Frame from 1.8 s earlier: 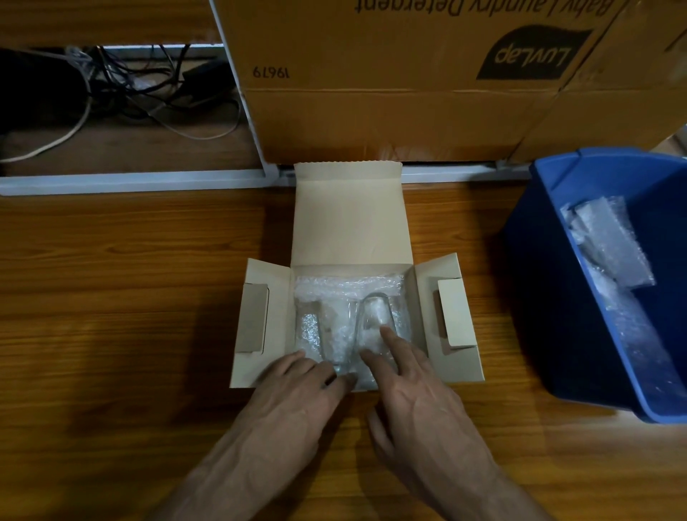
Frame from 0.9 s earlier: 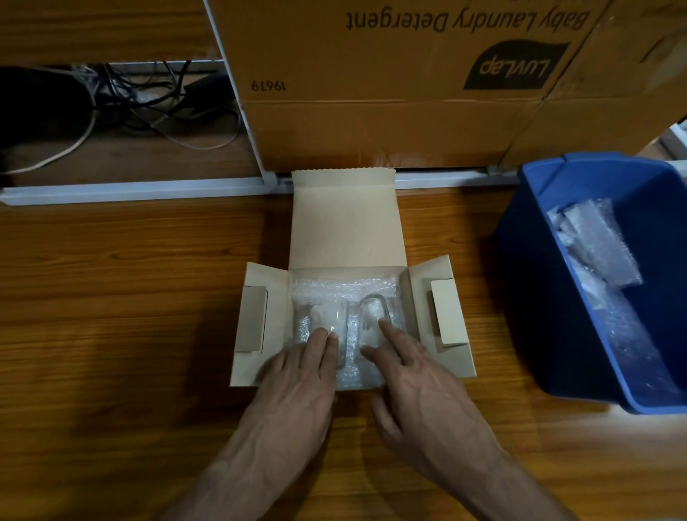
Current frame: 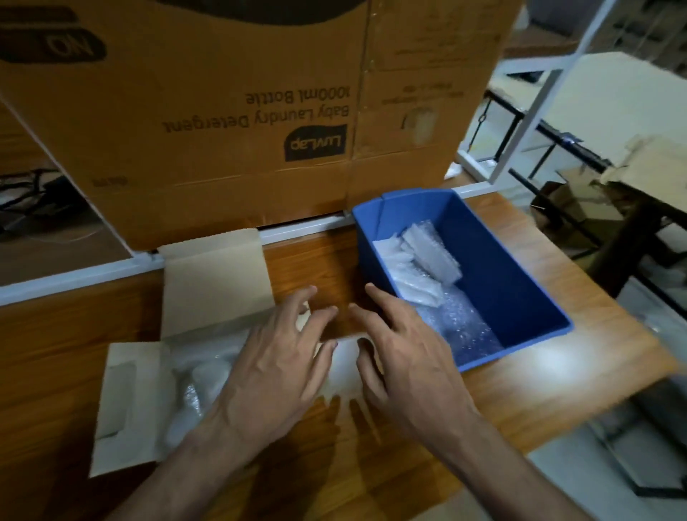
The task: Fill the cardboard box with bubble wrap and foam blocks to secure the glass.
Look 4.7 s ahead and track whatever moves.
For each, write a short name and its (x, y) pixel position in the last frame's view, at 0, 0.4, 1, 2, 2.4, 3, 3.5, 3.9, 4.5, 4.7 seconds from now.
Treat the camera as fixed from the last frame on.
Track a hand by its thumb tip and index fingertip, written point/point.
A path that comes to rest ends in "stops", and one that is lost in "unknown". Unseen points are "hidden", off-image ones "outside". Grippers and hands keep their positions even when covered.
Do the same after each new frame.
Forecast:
folded bubble wrap strip: (413, 281) (413, 281) (405, 273) (249, 323) (168, 399) (158, 406) (169, 398) (176, 400) (179, 397) (179, 405)
left hand: (335, 344)/(334, 313) (412, 299)/(408, 273) (388, 296)/(397, 267) (190, 394)/(204, 366) (144, 423)/(137, 372) (133, 418)/(155, 385) (173, 396)/(179, 375) (178, 401)/(183, 377) (182, 399)/(188, 379) (164, 404)/(178, 388)
right hand: (362, 352)/(353, 307) (442, 294)/(438, 270) (406, 296)/(403, 270) (285, 342)/(273, 319) (184, 397)/(173, 352) (155, 438)/(152, 379) (149, 457)/(155, 444) (150, 476)/(166, 459) (163, 471)/(169, 458) (175, 459)/(188, 433)

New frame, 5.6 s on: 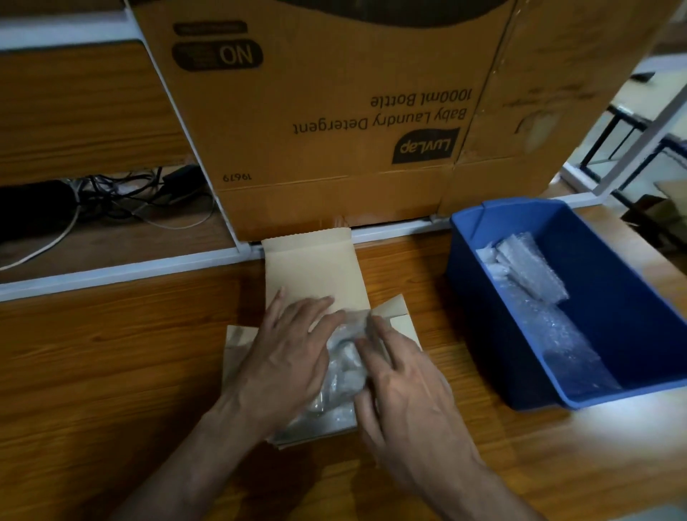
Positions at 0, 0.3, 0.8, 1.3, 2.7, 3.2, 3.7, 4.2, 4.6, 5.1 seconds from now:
folded bubble wrap strip: (531, 267) (531, 267) (531, 267) (524, 262) (386, 365) (355, 348) (324, 364) (330, 378) stops
left hand: (323, 356)/(341, 315) (425, 304)/(434, 270) (533, 286)/(537, 257) (500, 294)/(513, 269) (345, 357)/(351, 329) (334, 348)/(341, 307) (319, 346)/(335, 330) (331, 345)/(334, 344) (334, 357)/(341, 343) (339, 364)/(341, 342)
right hand: (354, 388)/(356, 336) (473, 336)/(471, 288) (563, 288)/(555, 271) (541, 264)/(539, 245) (395, 381)/(373, 342) (370, 361)/(357, 328) (327, 380)/(329, 369) (325, 403)/(328, 373) (323, 388)/(324, 379) (337, 402)/(331, 385)

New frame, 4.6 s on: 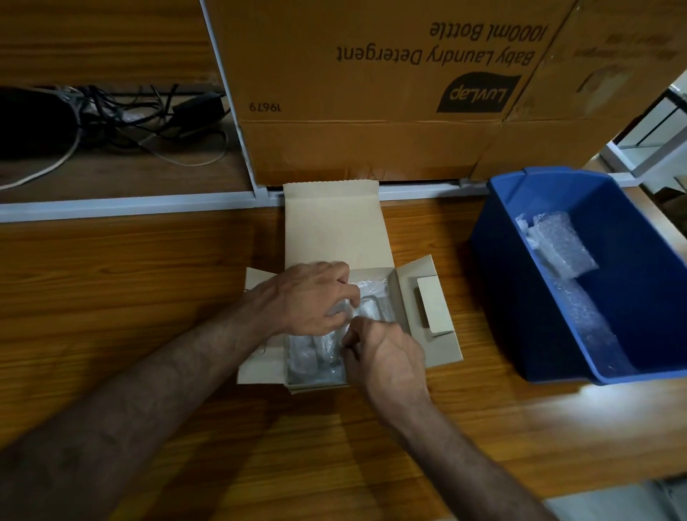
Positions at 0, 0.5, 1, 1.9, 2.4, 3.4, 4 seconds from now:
folded bubble wrap piece: (562, 245) (562, 245) (562, 245) (562, 245) (562, 245) (562, 234) (574, 227)
left hand: (355, 312)/(361, 299) (359, 319)/(361, 298) (363, 327)/(360, 299) (366, 358)/(356, 284) (363, 356)/(353, 279) (583, 250)/(576, 226) (554, 242)/(561, 227)
right hand: (343, 341)/(344, 332) (356, 356)/(350, 339) (364, 346)/(358, 316) (357, 351)/(354, 316) (366, 333)/(363, 307) (571, 263)/(582, 244) (585, 238)/(608, 214)

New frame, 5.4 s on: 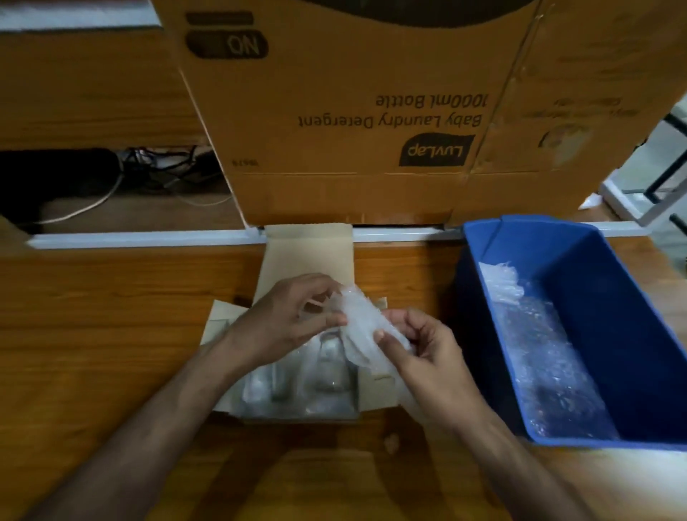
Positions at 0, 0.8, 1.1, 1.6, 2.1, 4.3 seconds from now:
folded bubble wrap piece: (370, 333) (337, 336) (329, 342) (326, 348) (333, 357) (324, 358)
left hand: (349, 318)/(350, 302) (337, 377)/(336, 345) (330, 386)/(334, 339) (323, 393)/(332, 338) (324, 362)/(340, 331) (322, 377)/(354, 328)
right hand: (377, 330)/(373, 317) (330, 362)/(339, 363) (338, 367)/(339, 381) (335, 379)/(339, 370) (342, 396)/(344, 370) (317, 385)/(328, 374)

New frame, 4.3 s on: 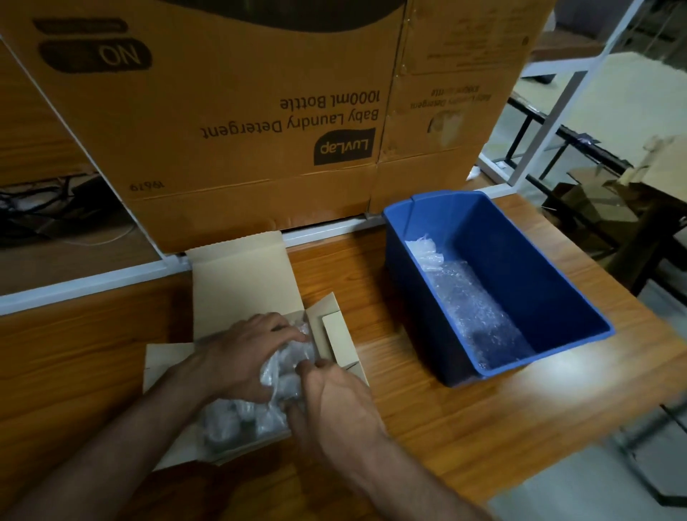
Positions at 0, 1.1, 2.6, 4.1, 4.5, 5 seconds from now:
folded bubble wrap piece: (288, 367) hidden (287, 349) stops
small white bubble wrap piece: (425, 254) (425, 254) (290, 296) (265, 423) (268, 422) (258, 423)
left hand: (289, 387)/(309, 330) (428, 277)/(432, 252) (291, 339)/(276, 290) (223, 434)/(234, 435) (224, 441)/(247, 427) (236, 408)/(247, 405)
right hand: (289, 395)/(296, 381) (463, 262)/(455, 246) (280, 312)/(279, 306) (303, 407)/(283, 395) (313, 423)/(278, 396) (286, 406)/(274, 388)

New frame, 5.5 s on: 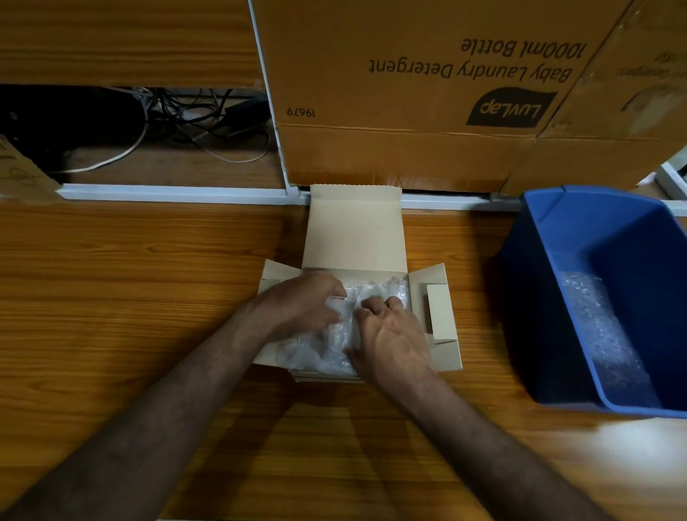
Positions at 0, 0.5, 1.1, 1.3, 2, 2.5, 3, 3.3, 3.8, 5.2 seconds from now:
small white bubble wrap piece: (311, 354) (311, 354) (312, 359) (313, 362) (335, 363) (348, 365) (351, 367) (375, 360) stops
large bubble wrap sheet: (603, 336) (603, 336) (603, 336) (603, 336) (603, 336) (603, 336) (603, 336) (603, 336) (603, 336) (595, 304)
left hand: (344, 317)/(345, 293) (347, 303)/(330, 305) (327, 356)/(331, 320) (320, 365)/(322, 353) (319, 364)/(314, 355) (332, 369)/(311, 377) (345, 357)/(330, 352) (347, 368)/(355, 302) (433, 318)/(438, 270) (609, 274)/(618, 254)
right hand: (342, 343)/(356, 307) (348, 348)/(359, 318) (347, 351)/(360, 323) (361, 345)/(356, 333) (381, 377)/(364, 353) (395, 388)/(380, 363) (385, 370)/(373, 342) (382, 362)/(367, 306) (433, 327)/(441, 267) (582, 321)/(573, 305)

